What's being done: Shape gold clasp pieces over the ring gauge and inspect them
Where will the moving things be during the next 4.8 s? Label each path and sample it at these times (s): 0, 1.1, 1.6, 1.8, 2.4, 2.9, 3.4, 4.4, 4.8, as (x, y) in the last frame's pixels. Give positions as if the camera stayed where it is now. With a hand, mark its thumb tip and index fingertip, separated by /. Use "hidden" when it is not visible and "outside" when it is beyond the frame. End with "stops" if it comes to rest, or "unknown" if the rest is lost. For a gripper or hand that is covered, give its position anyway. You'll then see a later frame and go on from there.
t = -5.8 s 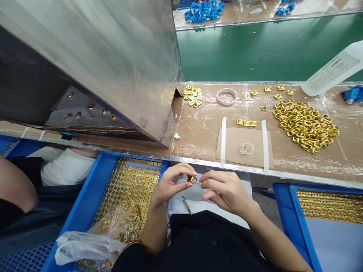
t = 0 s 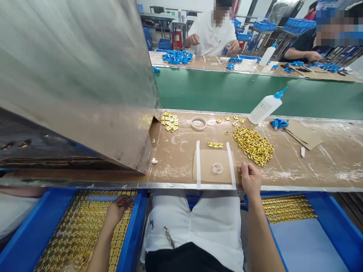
gold clasp piece: hidden (199, 172) (212, 182) (215, 182) (213, 180) (213, 179) stops
thin applicator stick: hidden hidden hidden hidden hidden (222, 167) (222, 167) (225, 171) (221, 175)
left hand: (135, 195)/(130, 201) (200, 173)/(204, 165) (212, 186)/(219, 175) (218, 190)/(218, 178) (216, 183)/(216, 177) (215, 182)/(216, 177) (213, 178)/(215, 174) stops
right hand: (243, 161)/(240, 173) (230, 178)/(225, 186) (216, 179)/(212, 193) (218, 179)/(213, 192) (220, 178)/(214, 189) (223, 166)/(219, 166) (222, 166)/(219, 167) (230, 170)/(228, 170) (225, 175)/(222, 175)

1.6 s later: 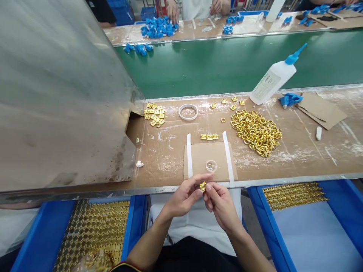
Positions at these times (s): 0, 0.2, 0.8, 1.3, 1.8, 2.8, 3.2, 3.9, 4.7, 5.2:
gold clasp piece: (202, 187) (207, 185) (205, 182) (205, 180) (204, 177) (206, 176) stops
thin applicator stick: hidden hidden hidden (216, 165) (215, 165) (219, 170) (215, 175) stops
left hand: (202, 192)/(211, 177) (210, 196)/(211, 180) (208, 185)/(209, 177) (208, 183)/(209, 177) (205, 178)/(208, 173) stops
right hand: (207, 183)/(204, 197) (210, 182)/(206, 196) (213, 180)/(208, 190) (217, 163)/(212, 164) (216, 164)/(212, 166) (225, 169)/(222, 169) (220, 175)/(216, 174) (218, 175)/(213, 175) stops

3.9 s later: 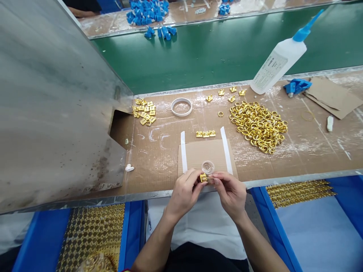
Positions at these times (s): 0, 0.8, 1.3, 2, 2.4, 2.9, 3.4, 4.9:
thin applicator stick: (211, 178) (211, 179) (211, 179) (212, 179) (215, 167) (213, 168) (215, 168) (208, 176)
right hand: (215, 178)/(210, 178) (216, 180)/(211, 179) (217, 181)/(211, 180) (217, 182)/(211, 181) (221, 168)/(214, 169) (217, 167)/(210, 168) (223, 168)/(217, 167) (216, 179)/(209, 178)

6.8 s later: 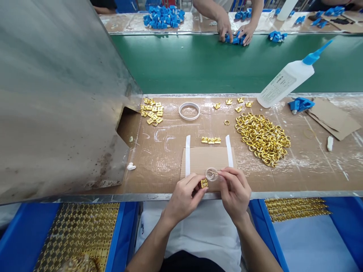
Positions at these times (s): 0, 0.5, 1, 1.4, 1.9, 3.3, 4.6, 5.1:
thin applicator stick: (216, 173) (217, 174) (219, 178) (214, 185) stops
right hand: (223, 175)/(217, 174) (222, 175)/(217, 174) (228, 180)/(224, 178) (221, 188)/(216, 186) stops

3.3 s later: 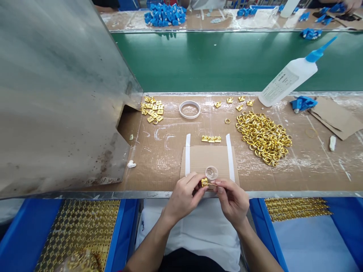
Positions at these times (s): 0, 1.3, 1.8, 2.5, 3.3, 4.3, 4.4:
thin applicator stick: (213, 184) (212, 184) (213, 185) (216, 172) (219, 175) (213, 185) (213, 186)
right hand: (219, 187)/(214, 185) (220, 187)/(215, 186) (219, 188)/(214, 186) (220, 175)/(214, 173) (225, 178)/(220, 175) (219, 189)/(214, 187) (218, 190)/(213, 187)

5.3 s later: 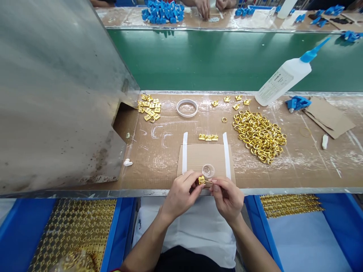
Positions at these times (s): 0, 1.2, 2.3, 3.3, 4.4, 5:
thin applicator stick: (209, 182) (209, 183) (209, 183) (209, 184) (210, 184) (212, 171)
left hand: (202, 183)/(206, 178) (202, 183)/(206, 177) (203, 183)/(206, 178) (202, 183)/(206, 178) (203, 183)/(206, 179) (202, 190)/(205, 184)
right hand: (215, 185)/(211, 183) (214, 186)/(210, 184) (214, 187)/(209, 185) (216, 187)/(211, 185) (216, 188)/(211, 185) (217, 174)/(212, 172)

